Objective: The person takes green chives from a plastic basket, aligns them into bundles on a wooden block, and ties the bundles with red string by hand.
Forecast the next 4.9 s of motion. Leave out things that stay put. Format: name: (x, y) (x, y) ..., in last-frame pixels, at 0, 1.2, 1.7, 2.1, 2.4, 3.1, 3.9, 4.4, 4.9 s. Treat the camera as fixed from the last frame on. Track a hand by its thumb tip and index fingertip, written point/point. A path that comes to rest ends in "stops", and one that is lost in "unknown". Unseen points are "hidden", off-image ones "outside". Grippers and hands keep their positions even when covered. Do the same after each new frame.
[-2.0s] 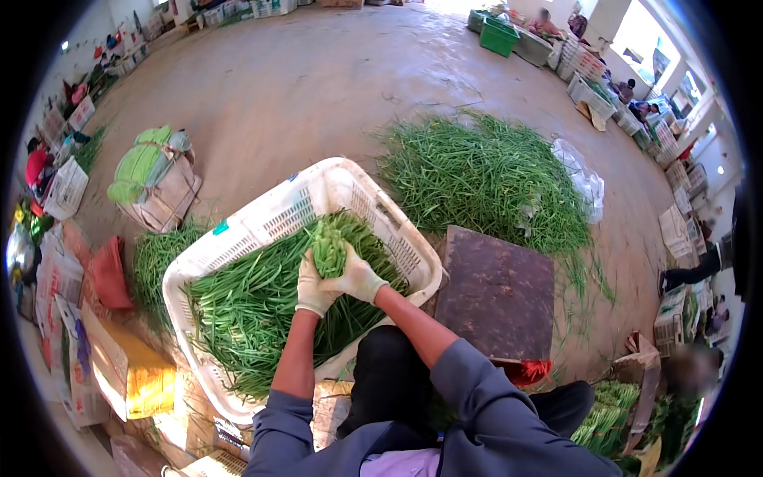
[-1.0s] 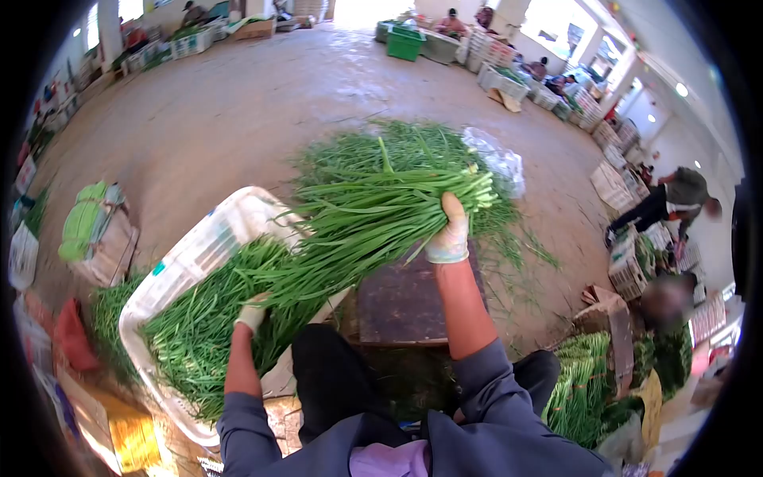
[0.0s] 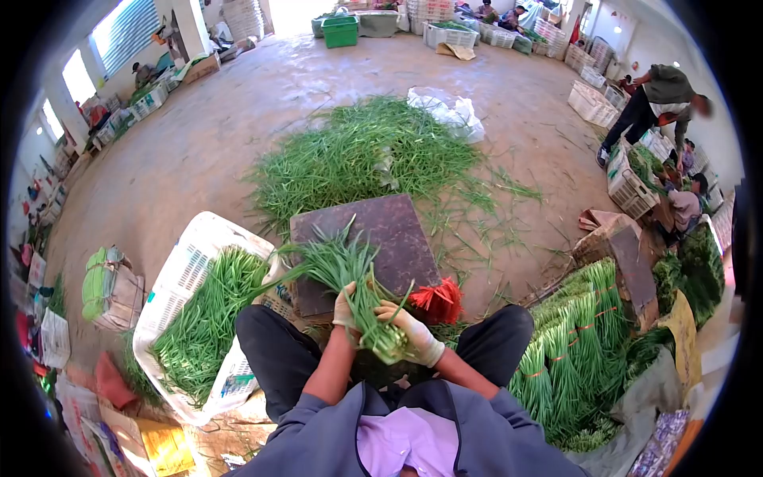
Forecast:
bunch of green chives: (355, 290) (315, 290) (321, 300) (321, 299) (325, 299) (321, 294) (392, 214) (396, 224) (418, 235)
left hand: (351, 281)/(365, 277) (304, 289)/(329, 265) (306, 299)/(331, 276) (312, 298)/(326, 283) (318, 298)/(334, 284) (312, 287)/(328, 272) (360, 298)/(346, 278) (294, 259)/(288, 249) (307, 245)/(301, 223)
right hand: (386, 332)/(382, 308) (397, 225)/(395, 225) (355, 286)/(360, 273) (324, 283)/(331, 276) (335, 278)/(341, 274) (383, 324)/(391, 304) (374, 205)/(374, 194) (379, 227)/(382, 204) (404, 239)/(406, 221)

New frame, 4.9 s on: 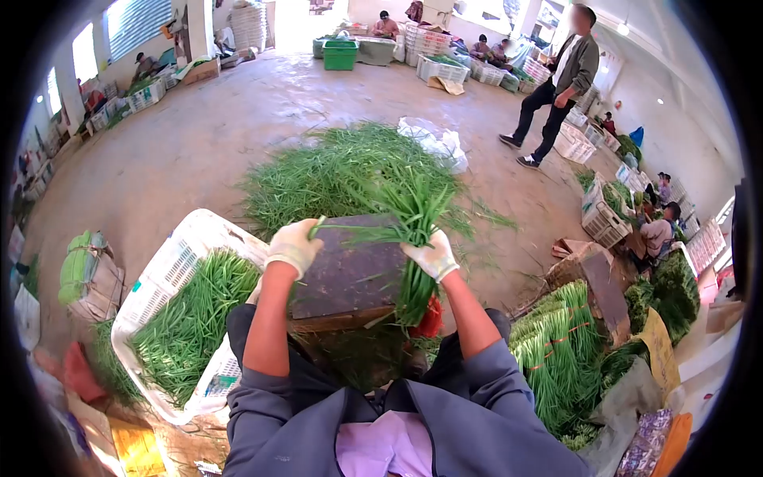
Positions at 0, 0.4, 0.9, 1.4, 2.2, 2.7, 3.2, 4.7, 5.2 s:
bunch of green chives: (417, 241) (418, 253) (433, 232) (440, 219) (482, 215) (406, 243) (287, 228) (251, 233) (241, 235)
left hand: (318, 242)/(314, 222) (256, 201)/(270, 203) (333, 286)/(336, 265) (369, 255)/(353, 223) (345, 317)/(333, 297) (403, 288)/(415, 246) (315, 233)/(296, 197) (263, 211)/(238, 207) (253, 219)/(222, 220)
right hand: (405, 244)/(407, 229) (411, 241)/(407, 228) (440, 202)/(441, 195) (418, 224)/(424, 210) (482, 197)/(474, 192) (386, 225)/(384, 206) (352, 269)/(359, 238) (346, 277)/(370, 247) (342, 285)/(340, 282)

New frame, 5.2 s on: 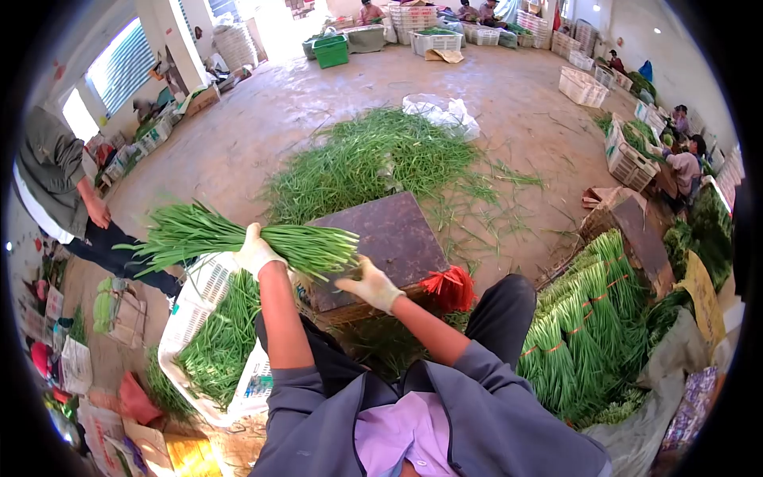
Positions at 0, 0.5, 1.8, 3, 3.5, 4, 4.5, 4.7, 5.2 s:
bunch of green chives: (250, 243) (263, 240) (248, 250) (250, 249) (254, 249) (269, 243) (271, 257) (266, 261) (300, 276)
left hand: (257, 227)/(232, 233) (272, 222)/(243, 235) (251, 235)/(233, 238) (251, 231)/(225, 240) (253, 227)/(238, 233) (246, 225)/(252, 220) (247, 239)/(254, 236) (238, 249)/(248, 242) (280, 264)/(289, 248)
right hand: (350, 272)/(350, 270) (330, 265)/(334, 258) (378, 266)/(380, 263) (377, 258)/(376, 259) (353, 280)/(357, 276) (354, 261)/(370, 203) (402, 258)/(399, 265) (468, 214)/(456, 222) (348, 276)/(356, 279)

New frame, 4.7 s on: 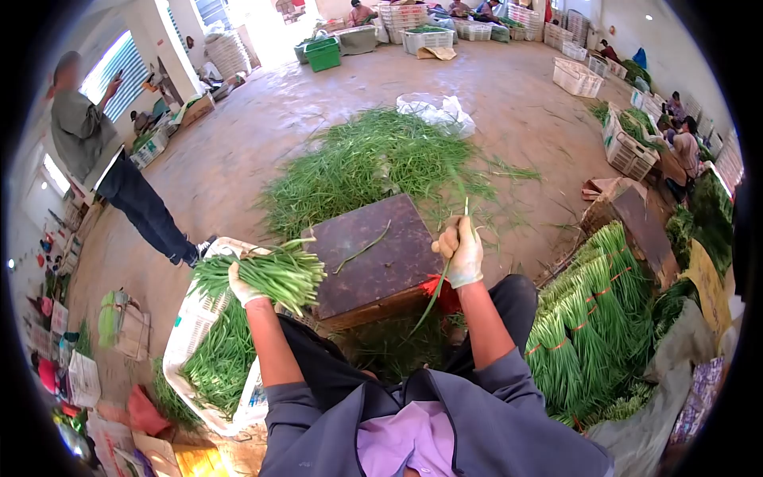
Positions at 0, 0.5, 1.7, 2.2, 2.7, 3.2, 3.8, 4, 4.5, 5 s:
bunch of green chives: (262, 272) (295, 287) (274, 283) (261, 289) (267, 289) (267, 293) (266, 296) (266, 295) (267, 301) (275, 294)
left hand: (234, 261)/(244, 253) (274, 276)/(283, 259) (266, 282)/(262, 263) (237, 283)/(233, 270) (252, 283)/(249, 264) (244, 288)/(241, 272) (250, 290)/(245, 275) (254, 288)/(252, 272) (248, 293)/(243, 279) (261, 289)/(258, 266)
right hand: (463, 216)/(450, 224) (344, 284)/(352, 287) (340, 307)/(337, 292) (389, 336)/(384, 334) (336, 300)/(330, 289) (347, 330)/(347, 329) (368, 315)/(373, 310) (356, 325)/(356, 313) (379, 309)/(372, 305) (338, 311)/(339, 306)

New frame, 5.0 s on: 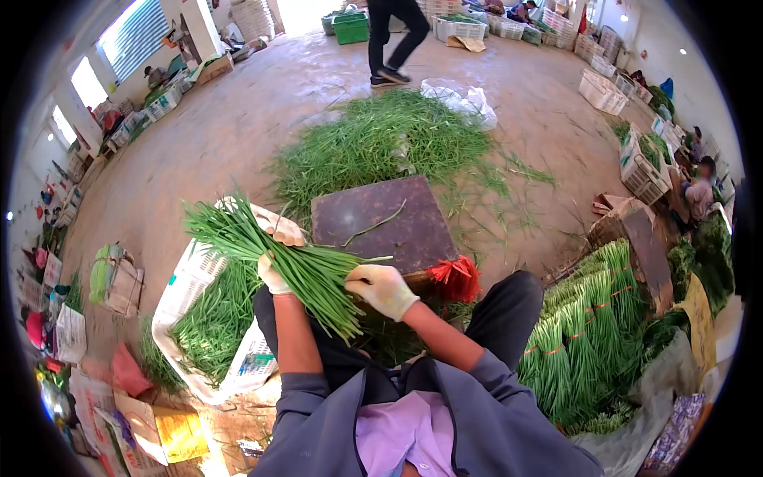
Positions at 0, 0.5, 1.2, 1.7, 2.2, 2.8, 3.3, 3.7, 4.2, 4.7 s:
bunch of green chives: (284, 260) (279, 262) (309, 267) (357, 231) (377, 249) (471, 219) (373, 234) (374, 236) (366, 232) (368, 232)
left hand: (269, 254)/(269, 229) (253, 255)/(259, 223) (300, 260)/(310, 220) (371, 233)/(379, 226) (375, 284)/(378, 286) (452, 236)/(444, 222) (376, 260)/(391, 262) (379, 272)/(382, 270) (361, 264)/(370, 262) (365, 272)/(372, 272)
right hand: (350, 286)/(352, 281) (383, 260)/(385, 252) (364, 267)/(359, 269) (364, 291)/(373, 265) (364, 295)/(361, 291) (447, 226)/(457, 220) (374, 259)/(389, 257) (399, 255)/(405, 247) (379, 269)/(383, 266) (402, 240)/(402, 240)

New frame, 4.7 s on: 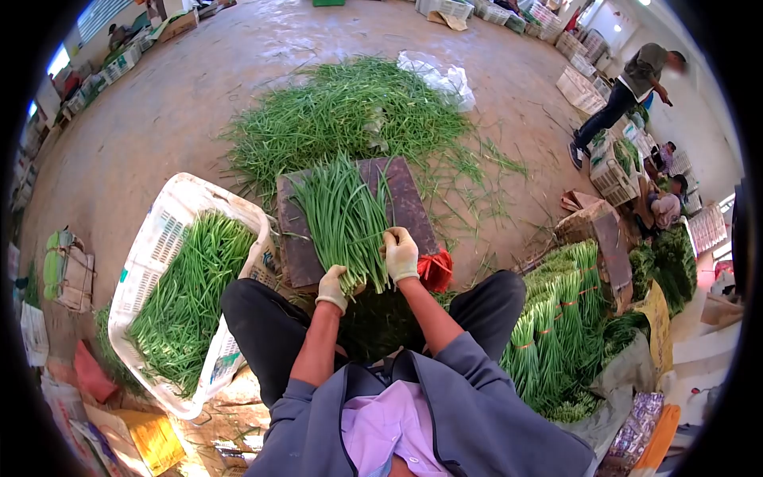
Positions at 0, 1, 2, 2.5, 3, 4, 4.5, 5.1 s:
left hand: (342, 266)/(349, 266) (339, 263)/(346, 263) (330, 262)/(341, 261) (339, 261)/(342, 260) (334, 264)/(339, 266) (335, 263)/(336, 266) stops
right hand: (385, 234)/(385, 233) (353, 266)/(365, 264) (359, 277)/(362, 269) (345, 262)/(346, 259) (354, 263)/(359, 256) (380, 335)/(376, 326) (362, 280)/(362, 278) (364, 274)/(364, 271)

